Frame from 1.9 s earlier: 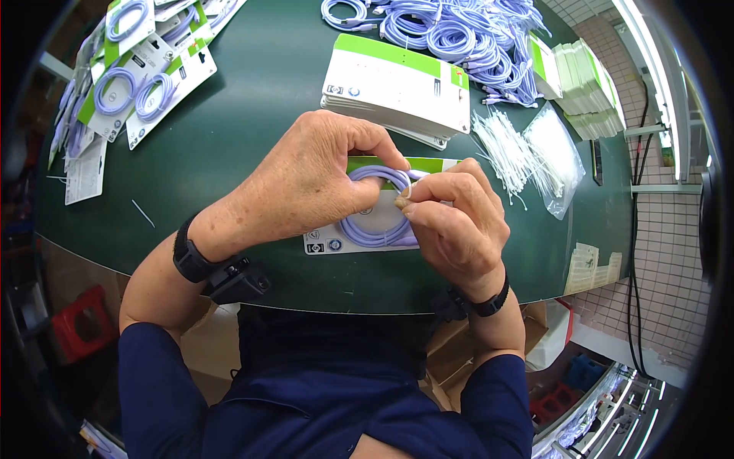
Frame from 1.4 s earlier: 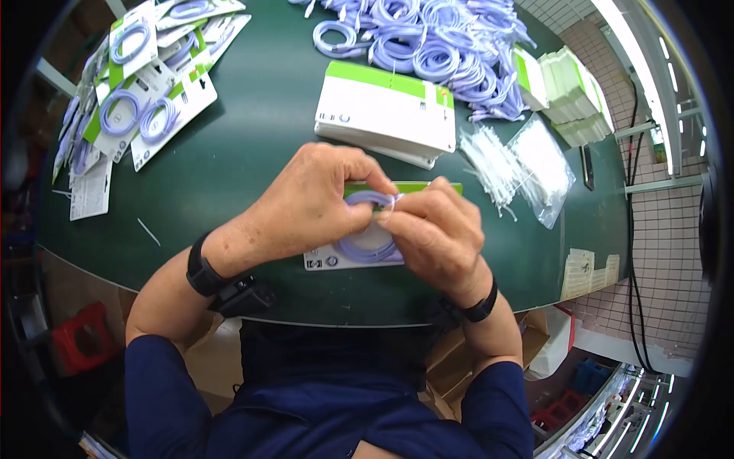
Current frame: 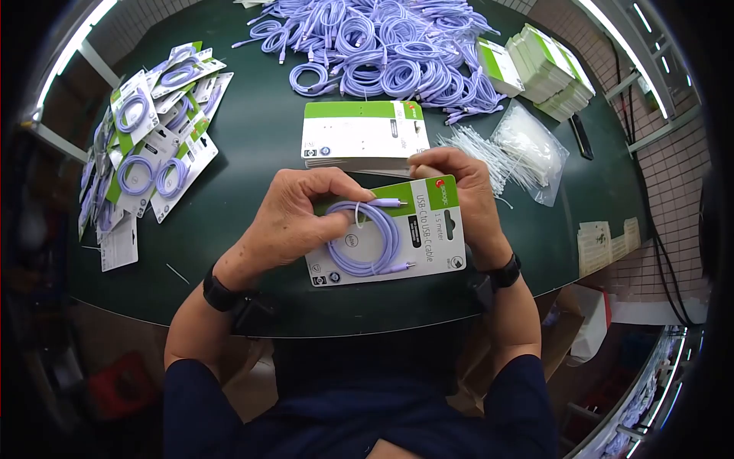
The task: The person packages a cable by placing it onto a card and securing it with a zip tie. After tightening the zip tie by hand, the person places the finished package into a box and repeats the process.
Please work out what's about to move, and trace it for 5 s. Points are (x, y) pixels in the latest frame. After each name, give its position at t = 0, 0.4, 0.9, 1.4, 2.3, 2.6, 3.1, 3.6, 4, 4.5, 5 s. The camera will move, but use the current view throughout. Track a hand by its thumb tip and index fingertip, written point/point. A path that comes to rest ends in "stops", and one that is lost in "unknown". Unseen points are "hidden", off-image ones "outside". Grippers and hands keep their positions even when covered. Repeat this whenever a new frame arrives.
green and white card with coiled purple cable: (385, 232) (383, 231) (384, 240) (383, 251) (372, 168) (371, 164) (382, 170) (367, 177) (363, 177) (372, 175) (372, 179)
white zip tie: (358, 215) (362, 213) (370, 220) (385, 203) hidden hidden hidden hidden hidden hidden hidden
left hand: (344, 217)/(370, 200) (346, 214)/(369, 200) (347, 225)/(371, 208) (351, 239)/(384, 227) (343, 191)/(346, 154) (341, 172)/(339, 150) (354, 183)/(360, 161) (377, 192)/(379, 158) (373, 190)/(369, 165) (377, 185)/(374, 167) (370, 183)/(360, 169)
right hand: (416, 174)/(408, 163) (400, 215)/(381, 188) (373, 233)/(376, 213) (395, 194)/(394, 193) (424, 156)/(417, 150) (387, 189)/(376, 170) (394, 187)/(377, 170) (383, 189)/(369, 173) (372, 207)/(366, 176) (380, 190)/(374, 171) (381, 194)/(372, 174)

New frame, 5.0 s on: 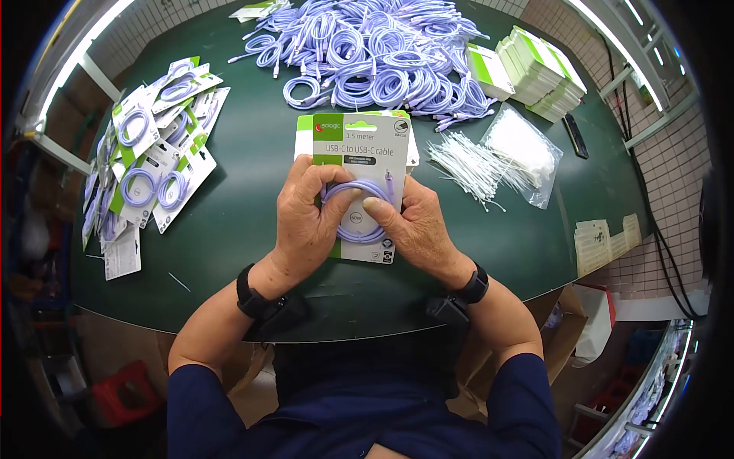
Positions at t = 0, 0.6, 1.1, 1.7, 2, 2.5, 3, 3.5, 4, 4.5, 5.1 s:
green and white card with coiled purple cable: (359, 187) (385, 171) (384, 209) (361, 199) (359, 200) (350, 187) (363, 203) (314, 169) (349, 173) (345, 175) (328, 165)
white zip tie: hidden hidden hidden hidden hidden hidden hidden hidden (467, 147) (441, 170) (438, 176)
left hand: (357, 191)/(348, 178) (361, 196)/(348, 157) (354, 222)/(354, 182) (356, 199)/(339, 142) (342, 198)/(342, 172) (327, 189)/(331, 165) (328, 201)/(352, 188) (273, 199)/(303, 152) (355, 216)/(349, 178) (354, 206)/(349, 191) (341, 199)/(326, 189)
right hand: (367, 201)/(359, 182) (398, 174)/(385, 165) (445, 151)/(471, 109) (378, 206)/(377, 185) (378, 202)/(372, 181) (459, 175)/(464, 173) (462, 172)/(465, 171) (456, 171)/(458, 170) (467, 146)/(472, 146) (445, 154)/(441, 148) (414, 174)/(410, 160)

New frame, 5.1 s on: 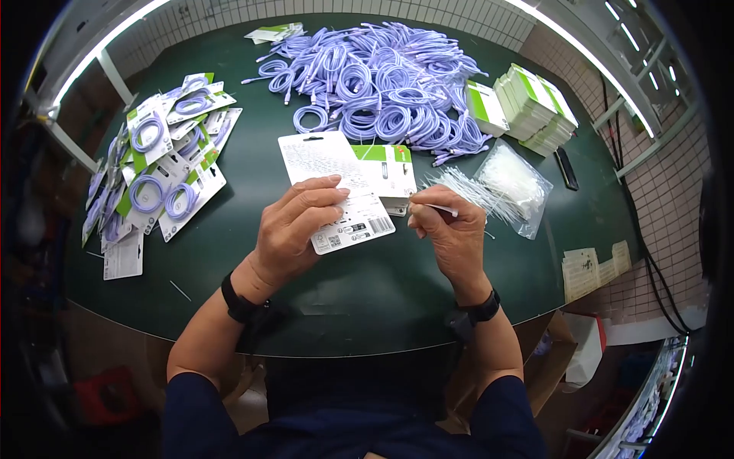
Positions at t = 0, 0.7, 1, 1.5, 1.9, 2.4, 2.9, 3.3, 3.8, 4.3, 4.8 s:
green and white card with coiled purple cable: (337, 193) (341, 201) (341, 201) (343, 201) (341, 199) (341, 198) (340, 199) (339, 207) (341, 224) (390, 288) (354, 251)
white zip tie: (434, 208) (411, 202) (405, 196) (408, 209) (418, 265) (412, 266) (411, 258) (410, 251) (402, 260) (422, 252) (402, 206)
right hand: (413, 205)/(409, 193) (411, 208)/(408, 203) (408, 206)/(405, 199) (410, 210)/(410, 199) (387, 249)/(397, 239) (381, 251)/(388, 242) unknown

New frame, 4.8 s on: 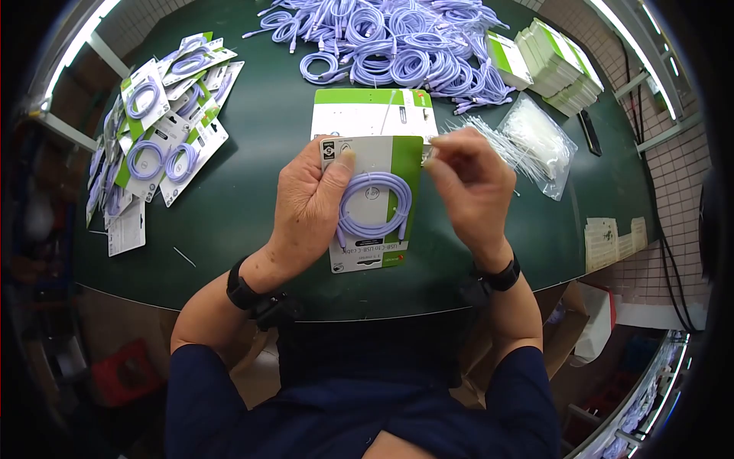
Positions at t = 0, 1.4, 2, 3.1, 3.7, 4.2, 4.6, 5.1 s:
green and white card with coiled purple cable: (372, 202) (340, 179) (374, 184) (372, 186) stops
white zip tie: (427, 150) (369, 183) (384, 226) (394, 218) (403, 176) (395, 176) (388, 189) (387, 187)
left hand: (349, 155)/(367, 152) (342, 157)/(350, 144) (361, 175)/(366, 146) (361, 175)/(364, 150) (369, 178)/(374, 154) (373, 179)/(378, 157) (367, 178)/(372, 153) (368, 178)/(372, 154)
right hand: (419, 166)/(423, 141) (388, 215)/(394, 217) (382, 210)/(381, 203) (375, 214)/(383, 206) (391, 185)/(405, 173) (400, 175)/(396, 160) (396, 195)/(389, 189) (394, 188)/(393, 183)

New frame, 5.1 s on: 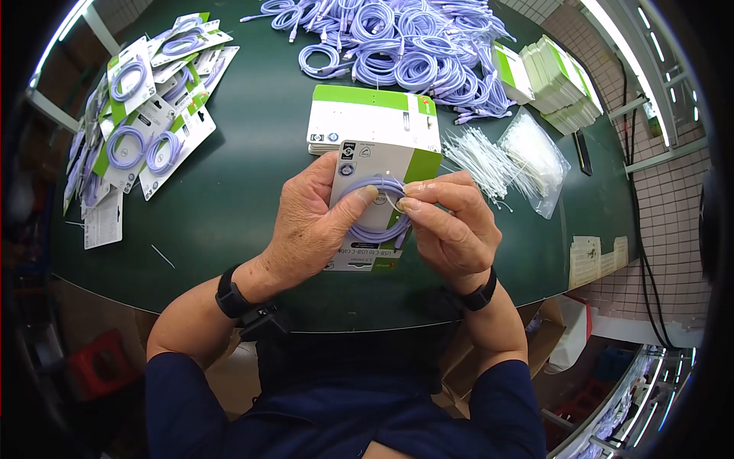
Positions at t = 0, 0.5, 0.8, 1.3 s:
right hand: (400, 205)/(404, 202) (399, 202)/(407, 197) (399, 196)/(406, 190) (403, 192)/(403, 185)

